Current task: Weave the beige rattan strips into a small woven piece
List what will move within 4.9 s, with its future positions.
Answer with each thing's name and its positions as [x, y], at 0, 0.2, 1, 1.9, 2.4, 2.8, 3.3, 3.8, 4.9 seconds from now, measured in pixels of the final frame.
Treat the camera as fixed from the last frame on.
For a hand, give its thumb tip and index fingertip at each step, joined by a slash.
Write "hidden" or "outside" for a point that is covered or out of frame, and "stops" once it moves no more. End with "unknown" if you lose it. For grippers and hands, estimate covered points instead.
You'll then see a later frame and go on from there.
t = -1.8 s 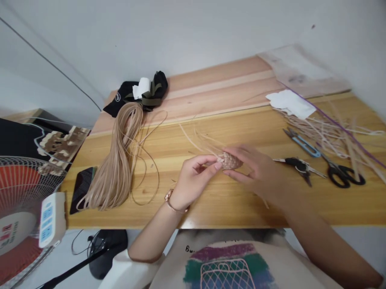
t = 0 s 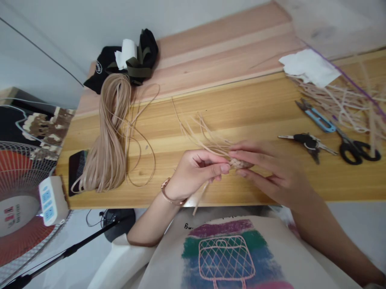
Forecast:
small woven beige rattan piece: [239, 163] [238, 162] [237, 166] [242, 168] [242, 171] [241, 168] [238, 168] [237, 168] [226, 166]
left hand: [236, 171]/[229, 165] [234, 166]/[230, 163] [232, 165]/[229, 163] [236, 171]/[233, 164] [235, 171]/[233, 165] [235, 170]/[231, 163] [232, 170]/[228, 167] [234, 169]/[230, 165] [223, 163]/[222, 156]
right hand: [240, 169]/[226, 158] [240, 168]/[224, 156] [235, 160]/[228, 160] [229, 143]/[235, 153] [232, 155]/[241, 166] [229, 149]/[232, 153] [227, 147]/[232, 152] [227, 148]/[231, 153] [233, 148]/[238, 154]

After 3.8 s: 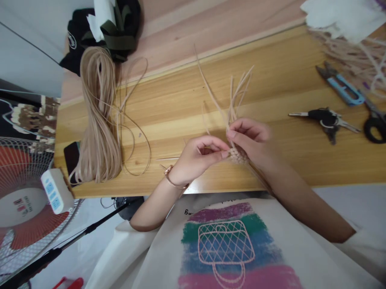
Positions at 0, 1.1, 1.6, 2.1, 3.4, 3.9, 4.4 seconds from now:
small woven beige rattan piece: [238, 154] [226, 152] [227, 156] [231, 167] [235, 185] [221, 132] [214, 133]
left hand: [235, 155]/[230, 151] [223, 149]/[221, 141] [223, 151]/[223, 148] [222, 164]/[225, 161] [219, 172]/[211, 168] [231, 145]/[218, 129] [222, 135]/[219, 125]
right hand: [226, 132]/[232, 138] [234, 131]/[240, 138] [232, 135]/[237, 139] [241, 150]/[240, 151] [223, 176]/[230, 180] [222, 112]/[228, 125] [223, 124]/[225, 127]

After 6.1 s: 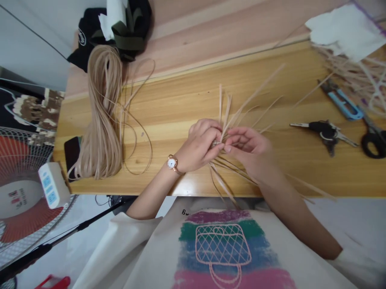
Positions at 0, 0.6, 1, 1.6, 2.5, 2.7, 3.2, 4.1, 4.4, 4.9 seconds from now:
small woven beige rattan piece: [215, 147] [211, 147] [209, 150] [212, 149] [221, 151] [222, 153] [215, 145] [216, 144] [218, 147] [216, 142]
left hand: [224, 145]/[219, 143] [220, 147]/[218, 146] [216, 143]/[214, 144] [223, 144]/[216, 145] [231, 143]/[225, 147] [233, 146]/[228, 150] [220, 132]/[220, 136] [215, 141]/[213, 138] [216, 147]/[214, 142] [212, 143]/[209, 139]
right hand: [222, 147]/[229, 135] [222, 148]/[228, 142] [226, 139]/[231, 135] [228, 134]/[232, 129] [227, 132]/[230, 133] [229, 130]/[232, 133] [226, 131]/[220, 125] [240, 112]/[236, 116] [232, 130]/[226, 127] [233, 115]/[228, 120]

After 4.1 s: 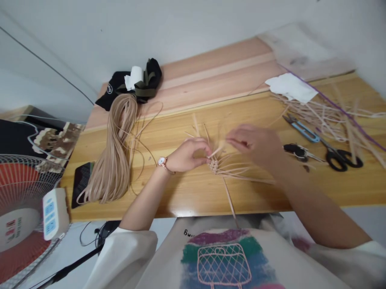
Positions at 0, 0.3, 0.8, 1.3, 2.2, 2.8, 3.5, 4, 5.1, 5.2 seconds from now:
small woven beige rattan piece: [213, 164] [215, 166] [213, 162] [205, 157] [204, 153] [206, 154] [200, 151] stops
left hand: [212, 161]/[211, 159] [214, 166]/[212, 162] [210, 163]/[208, 160] [208, 157]/[206, 155] [202, 150]/[202, 151] [201, 151]/[202, 152] [197, 149]/[196, 155] [205, 156]/[201, 156] [201, 150]/[198, 148] [200, 150]/[197, 146]
right hand: [229, 139]/[226, 141] [224, 152]/[220, 150] [224, 141]/[221, 145] [211, 157]/[207, 157] [208, 151]/[202, 154] [205, 152]/[207, 154] [192, 148]/[195, 147] [197, 145]/[199, 143] [201, 144]/[203, 147] [202, 146]/[204, 147]

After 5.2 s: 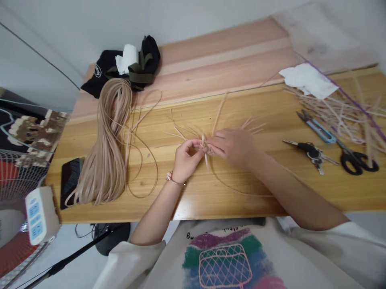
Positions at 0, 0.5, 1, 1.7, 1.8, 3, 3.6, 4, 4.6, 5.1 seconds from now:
small woven beige rattan piece: [207, 149] [203, 149] [203, 150] [203, 152] [205, 152] [204, 156] [207, 157] [208, 157] [209, 159] [211, 161]
left hand: [208, 149]/[204, 144] [203, 144]/[193, 141] [199, 143]/[198, 140] [202, 149]/[201, 144] [205, 151]/[202, 146] [207, 151]/[204, 150] [210, 155]/[207, 153] [212, 158]/[208, 155] stops
right hand: [209, 144]/[210, 145] [201, 160]/[205, 148] [205, 146]/[202, 149] [205, 148]/[203, 152] [206, 147]/[204, 151] [211, 167]/[210, 170] [205, 154]/[206, 155] [206, 154]/[209, 147] [207, 151]/[197, 153] [205, 137]/[193, 135]

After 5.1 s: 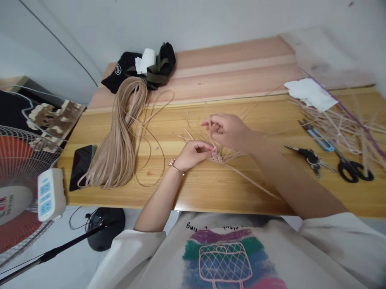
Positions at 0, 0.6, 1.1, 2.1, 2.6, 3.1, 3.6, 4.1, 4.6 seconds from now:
small woven beige rattan piece: [217, 157] [214, 155] [215, 153] [223, 160] [223, 159] [224, 160] [223, 160] [221, 162] [224, 172]
left hand: [218, 155]/[215, 153] [211, 141]/[208, 153] [212, 140]/[211, 148] [222, 160]/[221, 154] [223, 165]/[220, 154] [224, 165]/[221, 154] [225, 164]/[220, 153] [222, 152]/[215, 152] [219, 156]/[212, 154]
right hand: [213, 134]/[203, 131] [198, 139]/[202, 147] [213, 142]/[216, 144] [226, 154]/[222, 154] [229, 152]/[218, 152] [224, 155]/[222, 155] [232, 151]/[221, 157] [222, 155]/[218, 157] [221, 169]/[224, 168]

